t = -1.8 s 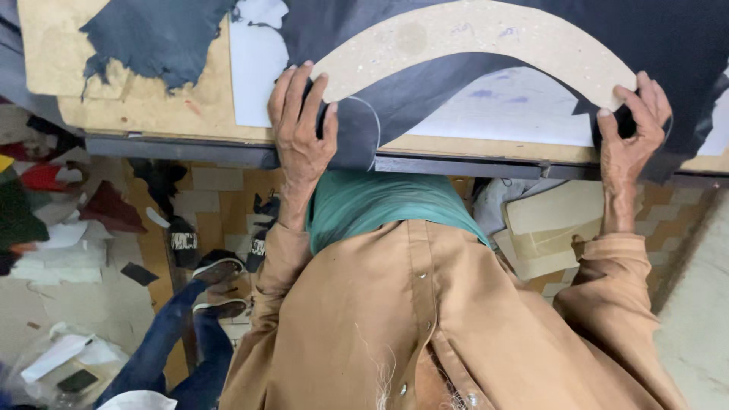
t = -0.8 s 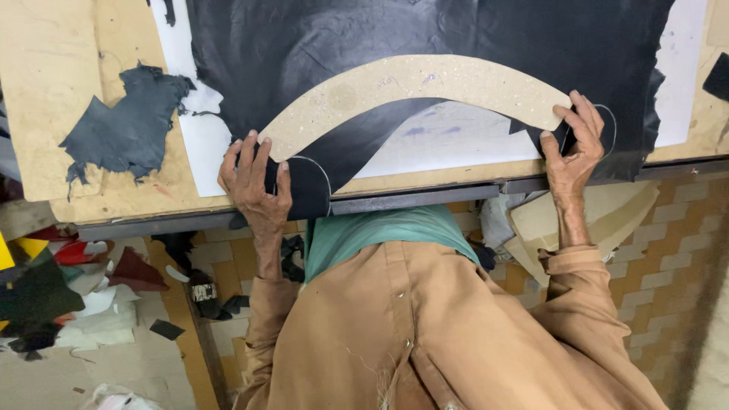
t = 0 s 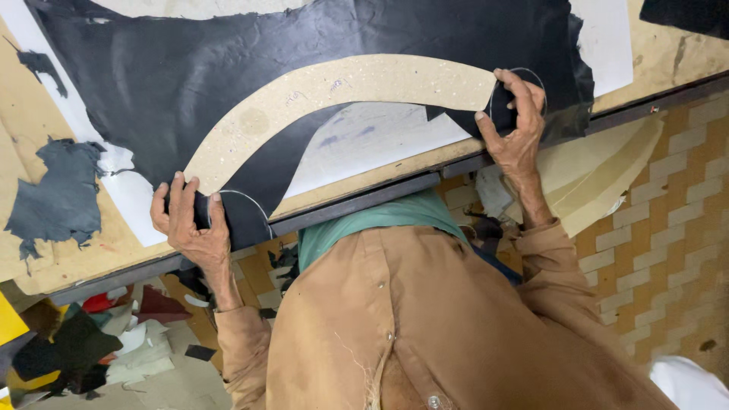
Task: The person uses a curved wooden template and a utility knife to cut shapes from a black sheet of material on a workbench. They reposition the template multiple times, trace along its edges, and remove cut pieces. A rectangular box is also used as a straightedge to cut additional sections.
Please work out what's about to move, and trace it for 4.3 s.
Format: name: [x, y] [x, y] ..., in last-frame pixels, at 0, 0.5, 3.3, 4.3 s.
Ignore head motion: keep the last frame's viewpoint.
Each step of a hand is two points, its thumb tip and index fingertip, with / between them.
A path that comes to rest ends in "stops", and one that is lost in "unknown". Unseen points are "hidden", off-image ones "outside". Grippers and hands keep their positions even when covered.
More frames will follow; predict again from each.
curved beige template: [336, 82] [346, 85] [349, 95] [319, 81]
left hand: [214, 197]/[196, 181] [229, 195]/[212, 180] [415, 139]/[423, 118] [448, 126]/[475, 105]
right hand: [477, 114]/[501, 77] [484, 119]/[494, 96] [644, 17]/[641, 17] [478, 113]/[485, 101]

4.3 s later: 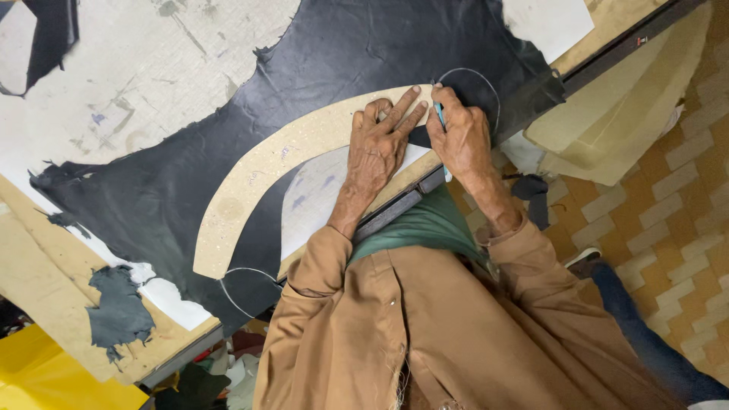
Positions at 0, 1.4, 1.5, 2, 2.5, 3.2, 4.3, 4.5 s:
teal utility knife: [440, 114] [391, 29] [349, 92] [243, 261] hidden hidden hidden hidden
left hand: [407, 131]/[424, 102] [261, 200]/[233, 196] [245, 218]/[218, 215] [227, 199]/[227, 192] [231, 189]/[233, 171] [233, 181]/[236, 168] [210, 216]/[219, 208] [245, 173]/[241, 169]
right hand: [431, 108]/[435, 92] [367, 36]/[355, 19] [329, 99]/[315, 86] [238, 262]/[217, 251] [244, 249]/[219, 243] [240, 227]/[224, 244] [339, 132]/[300, 144] [341, 133]/[305, 140]

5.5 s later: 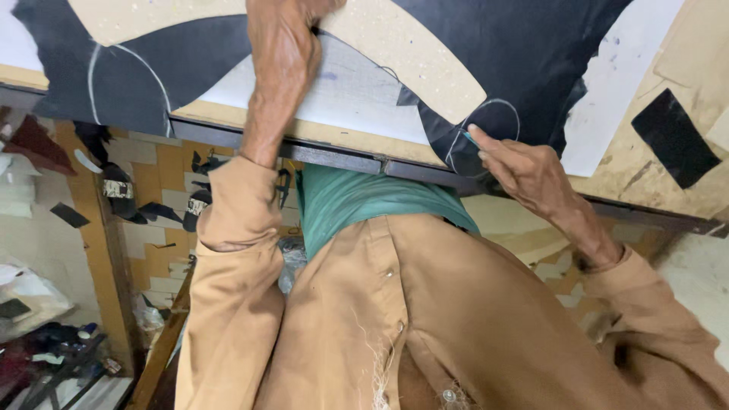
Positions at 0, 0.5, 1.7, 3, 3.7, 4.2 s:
curved beige template: [347, 14] [347, 14] [347, 14] [347, 14] [347, 14] outside
teal utility knife: [470, 138] [555, 97] outside [460, 76] [523, 109] hidden
left hand: [313, 6]/[322, 0] [318, 55]/[298, 17] [281, 84]/[243, 3] [334, 104]/[318, 28] [270, 28]/outside outside
right hand: [488, 155]/[479, 124] [548, 82]/[552, 76] [108, 4]/outside [397, 42]/[395, 25] [521, 113]/[524, 101] [530, 119]/[561, 104]

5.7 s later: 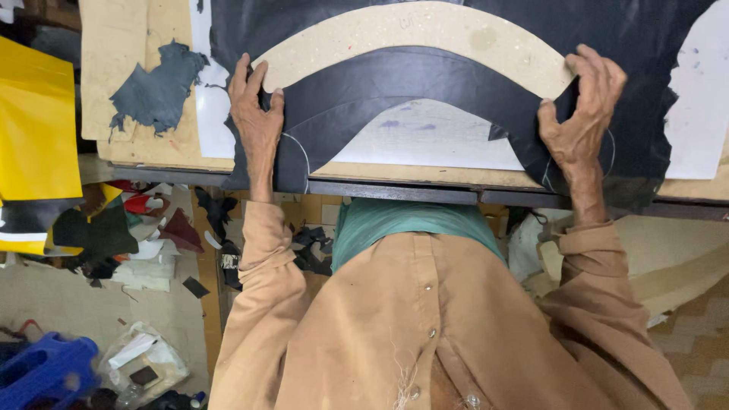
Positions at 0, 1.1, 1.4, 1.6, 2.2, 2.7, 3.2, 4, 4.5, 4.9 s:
curved beige template: [419, 24] [423, 48] [419, 59] [421, 55] [426, 63] [426, 64] [425, 46] [430, 41] [442, 31] [443, 29]
large black leather sheet: [535, 14] [482, 9] [472, 21] [477, 10] [484, 17] [495, 18] [583, 38] stops
left hand: [277, 95]/[264, 66] [417, 8]/[402, 12] [410, 4]/[404, 8] [415, 5]/outside [413, 14]/[418, 8] [437, 12]/[433, 14] [325, 68]/[318, 55] [292, 90]/[283, 68] [280, 84]/[272, 66] [269, 116]/[245, 103]
right hand: [557, 102]/[568, 67] [386, 98]/[407, 44] [388, 104]/[409, 56] [386, 104]/[409, 49] [387, 113]/[422, 52] [385, 110]/[423, 57] [494, 98]/[491, 89] [561, 130]/[571, 107] [581, 134]/[603, 108] [538, 149]/[592, 135]

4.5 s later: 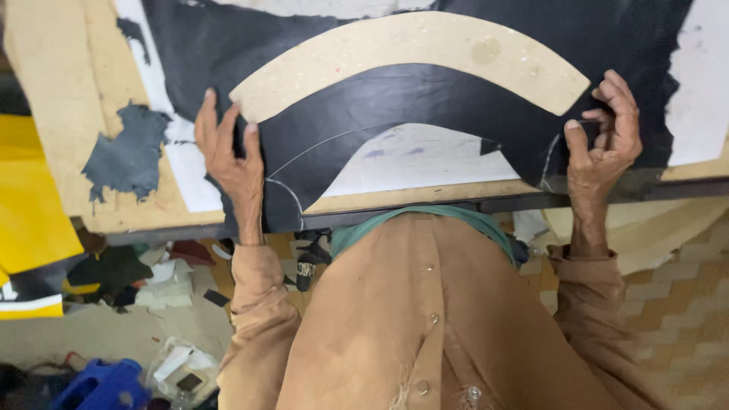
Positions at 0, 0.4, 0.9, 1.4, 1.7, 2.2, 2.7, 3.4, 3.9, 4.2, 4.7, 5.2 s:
curved beige template: [412, 38] [412, 35] [412, 35] [412, 35] [412, 35] [398, 38] [398, 41] [410, 42] [410, 39] [408, 41] [413, 39] [417, 43]
large black leather sheet: [501, 11] [501, 11] [501, 11] [501, 11] [501, 11] [522, 13] [525, 15] [491, 18] stops
curved black leather strip: [404, 99] [404, 99] [377, 95] [387, 196] hidden hidden hidden hidden hidden hidden hidden hidden
left hand: [250, 125]/[238, 108] [246, 153]/[219, 146] [255, 157]/[252, 154] [367, 210]/[372, 198] [236, 63]/[205, 26] [445, 73]/[457, 54] [462, 80]/[476, 52] [396, 87]/[398, 57] [257, 122]/[244, 103] [266, 120]/[250, 106] [270, 121]/[251, 105] [264, 124]/[245, 106]
right hand: [574, 125]/[596, 97] [530, 144]/[586, 125] [514, 166]/[516, 156] [418, 225]/[409, 205] [560, 149]/[571, 130] [614, 111]/[638, 113] [624, 121]/[651, 131] [544, 122]/[554, 100] [555, 126]/[563, 106] [563, 125]/[571, 101] [567, 125]/[581, 102] [556, 126]/[595, 93]

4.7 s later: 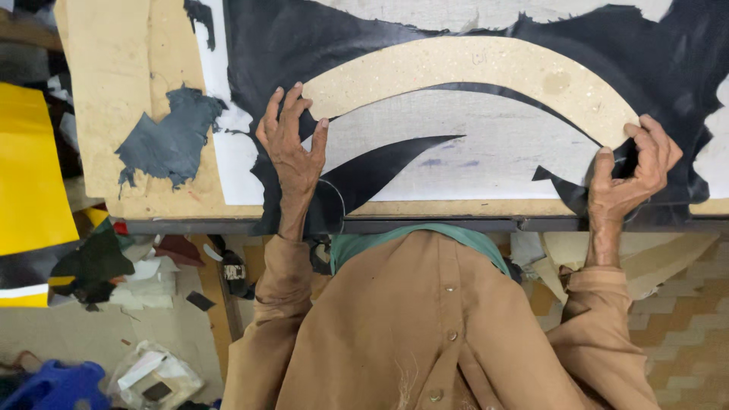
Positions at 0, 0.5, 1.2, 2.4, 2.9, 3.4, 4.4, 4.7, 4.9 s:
curved beige template: [473, 60] [482, 65] [483, 69] [455, 73] [481, 74] stops
teal utility knife: outside outside outside outside outside outside outside [715, 229] [668, 206]
large black leather sheet: [547, 34] [547, 34] [547, 34] [547, 34] [547, 34] [547, 34] [547, 34] [547, 34] [542, 50]
left hand: [323, 122]/[308, 104] [318, 124]/[304, 105] [309, 124]/[295, 104] [356, 124]/[343, 110] [577, 143]/[593, 127] [590, 153]/[614, 118] [591, 150]/[623, 119] [591, 149]/[624, 117] [595, 150]/[627, 108]
right hand: [605, 156]/[621, 136] [598, 156]/[641, 129] [596, 160]/[627, 131] outside unknown

